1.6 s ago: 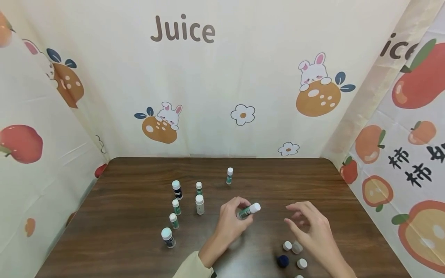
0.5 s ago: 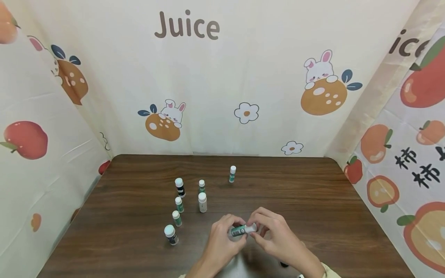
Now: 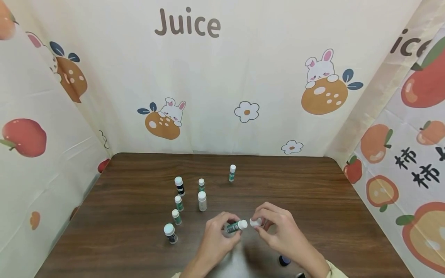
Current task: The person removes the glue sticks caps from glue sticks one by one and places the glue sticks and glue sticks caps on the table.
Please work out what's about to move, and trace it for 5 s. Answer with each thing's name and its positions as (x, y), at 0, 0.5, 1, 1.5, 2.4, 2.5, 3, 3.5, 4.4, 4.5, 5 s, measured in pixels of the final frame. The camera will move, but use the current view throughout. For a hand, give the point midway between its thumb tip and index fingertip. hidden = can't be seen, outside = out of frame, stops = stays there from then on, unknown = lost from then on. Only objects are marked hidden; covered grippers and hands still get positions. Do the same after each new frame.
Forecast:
green glue stick: (235, 227) (222, 218) (210, 214) (203, 212) (200, 215) stops
translucent white glue stick cap: (255, 222) (263, 221) (273, 221) (290, 226) (311, 249) (313, 252) (313, 259) stops
left hand: (240, 230) (225, 220) (212, 215) (204, 212) (201, 215) (201, 215) (207, 204) (222, 187) (234, 175) stops
right hand: (254, 228) (261, 227) (272, 227) (289, 231) (312, 252) (313, 255) (312, 263) (313, 262) (307, 231) (303, 228) (289, 214)

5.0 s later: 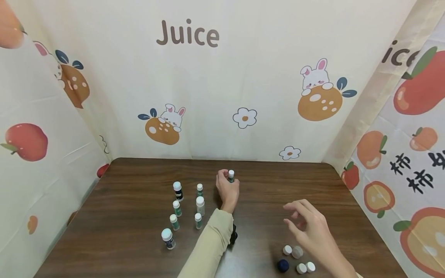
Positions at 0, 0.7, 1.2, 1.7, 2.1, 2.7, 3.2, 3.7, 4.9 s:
green glue stick: (231, 179) (234, 180) (243, 185) (246, 201) (242, 211) (230, 230) (223, 234) (211, 234) (197, 236)
translucent white glue stick cap: (231, 173) (236, 174) (248, 178) (254, 194) (252, 206) (239, 223) (233, 228) (247, 218) (295, 237)
left hand: (232, 178) (236, 180) (246, 185) (252, 201) (249, 214) (235, 229) (229, 235) (213, 236) (199, 238)
right hand: (286, 218) (280, 207) (276, 199) (266, 198) (252, 207) (236, 228) (230, 235) (245, 223) (296, 240)

